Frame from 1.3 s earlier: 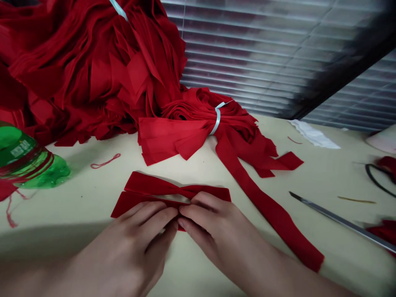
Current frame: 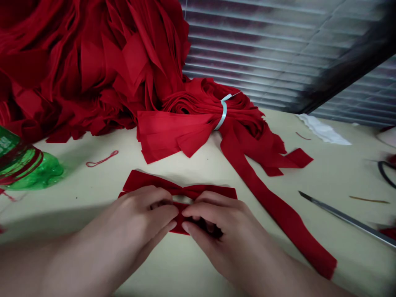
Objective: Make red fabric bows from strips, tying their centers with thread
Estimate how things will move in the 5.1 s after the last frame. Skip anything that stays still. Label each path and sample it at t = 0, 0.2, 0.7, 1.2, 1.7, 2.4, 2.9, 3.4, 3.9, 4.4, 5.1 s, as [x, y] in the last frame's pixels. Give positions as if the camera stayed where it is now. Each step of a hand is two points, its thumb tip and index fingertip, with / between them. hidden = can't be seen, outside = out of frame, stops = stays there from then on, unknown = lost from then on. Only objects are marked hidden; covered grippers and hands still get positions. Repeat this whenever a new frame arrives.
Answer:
left hand: [174, 217]/[172, 229] [174, 220]/[180, 222] [157, 222]/[176, 221] [157, 227]/[172, 230] [168, 225]/[170, 233] [162, 219]/[181, 215] [151, 225]/[170, 224] [147, 223]/[168, 223] [152, 222]/[168, 225] [152, 227]/[170, 225] [151, 228]/[170, 234]
right hand: [190, 219]/[180, 223] [192, 218]/[183, 223] [191, 217]/[183, 224] [193, 223]/[189, 232] [207, 229]/[190, 233] [197, 225]/[187, 225] [191, 219]/[185, 227] [188, 217]/[181, 221] [192, 218]/[187, 227] [200, 225]/[192, 232] [196, 240]/[177, 236]

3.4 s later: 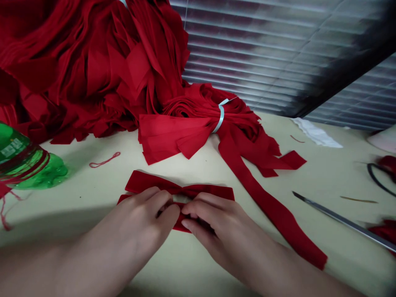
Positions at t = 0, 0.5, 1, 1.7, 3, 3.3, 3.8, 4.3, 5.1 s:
red fabric bow loop: [181, 219] [181, 217] [181, 222] [178, 221] [184, 217] [184, 228] [183, 227] [183, 228] [183, 224]
left hand: [149, 221]/[168, 221] [153, 219]/[169, 223] [154, 225]/[170, 223] [153, 225]/[170, 230] [165, 222]/[180, 224] [167, 229]/[171, 246] [170, 226]/[176, 237] [168, 224]/[173, 236] [154, 241]/[171, 232]
right hand: [187, 215]/[181, 219] [191, 216]/[186, 225] [199, 223]/[191, 230] [195, 235]/[177, 232] [187, 219]/[184, 216] [190, 220]/[190, 230] [188, 219]/[190, 234] [190, 223]/[192, 236] [187, 227]/[193, 240]

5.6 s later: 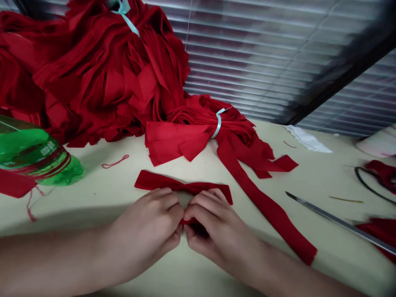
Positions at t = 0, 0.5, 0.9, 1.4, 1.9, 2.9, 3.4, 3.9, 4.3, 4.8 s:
red fabric bow loop: [185, 221] [191, 221] [193, 225] [202, 261] [204, 286] [187, 294] outside outside outside outside
short red thread: [116, 163] [116, 163] [121, 160] [205, 238] [212, 252] outside outside [220, 282] [219, 260] [211, 261]
left hand: [178, 228]/[177, 229] [178, 226]/[174, 225] [179, 231]/[174, 224] [183, 259]/[195, 265] [180, 270]/[182, 290] unknown
right hand: [189, 219]/[190, 227] [142, 168]/[134, 168] [131, 154]/[130, 161] [212, 234]/[215, 247] [231, 218]/[229, 231] [238, 228]/[234, 218] outside [233, 215]/[238, 239] [243, 202]/[243, 219] [230, 228]/[226, 208]

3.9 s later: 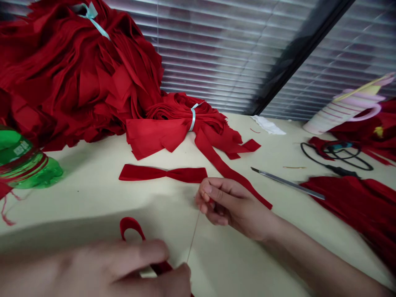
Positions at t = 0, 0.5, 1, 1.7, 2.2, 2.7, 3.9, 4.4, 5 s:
red fabric bow loop: [173, 265] [184, 272] [182, 259] [170, 212] [179, 254] [181, 263] [181, 265] [175, 229] [172, 224]
short red thread: [194, 234] [193, 220] [185, 219] [172, 220] [179, 244] [184, 246] [183, 242] [175, 227] [176, 239]
right hand: [202, 184]/[207, 201] [209, 172]/[211, 187] [201, 194]/[197, 181] [187, 242]/[182, 255] [192, 242]/[196, 265] [179, 247]/[197, 252] [190, 239]/[191, 251] unknown

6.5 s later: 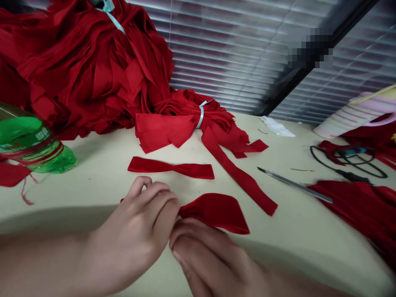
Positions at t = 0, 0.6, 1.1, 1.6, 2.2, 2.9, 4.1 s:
red fabric bow loop: [181, 211] [189, 255] [187, 216] [184, 214] [188, 249] [186, 215] [188, 240]
short red thread: [189, 237] [191, 249] [187, 216] hidden hidden [186, 215] [190, 231]
left hand: [169, 212]/[182, 209] [172, 245]/[184, 261] [172, 218]/[187, 217] [169, 216]/[172, 230] [175, 236]/[169, 256] [174, 220]/[187, 227] [181, 234]/[181, 249]
right hand: [191, 251]/[170, 255] [200, 248]/[201, 260] [197, 226]/[203, 230] [188, 246]/[185, 260] [196, 241]/[199, 252] [196, 216]/[197, 228] [198, 199]/[199, 204]

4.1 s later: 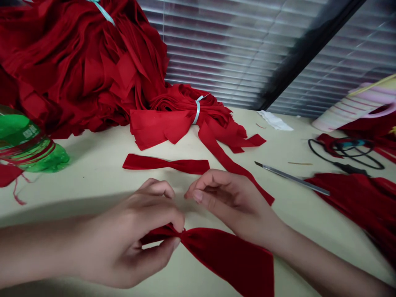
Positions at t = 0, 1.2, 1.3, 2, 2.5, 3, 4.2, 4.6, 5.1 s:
red fabric bow loop: [182, 236] [178, 214] [180, 210] [177, 200] [179, 209] [179, 229] [181, 231] [188, 243] [182, 253]
short red thread: [184, 227] [178, 214] [180, 211] [176, 209] [177, 223] [180, 230] [182, 227] [185, 235] [180, 214]
left hand: [175, 230]/[175, 245] [164, 215]/[176, 215] [165, 213]/[178, 212] [169, 205]/[169, 214] [173, 215]/[173, 221] [164, 234]/[172, 234] [171, 228]/[180, 236] [170, 238]/[181, 244] [171, 242]/[177, 244]
right hand: [192, 194]/[193, 199] [179, 220]/[180, 219] [180, 221]/[176, 219] [180, 218]/[187, 239] [203, 215]/[193, 220] [192, 220]/[189, 239] [191, 224]/[191, 237] [189, 230]/[191, 238] [171, 246]/[182, 251]

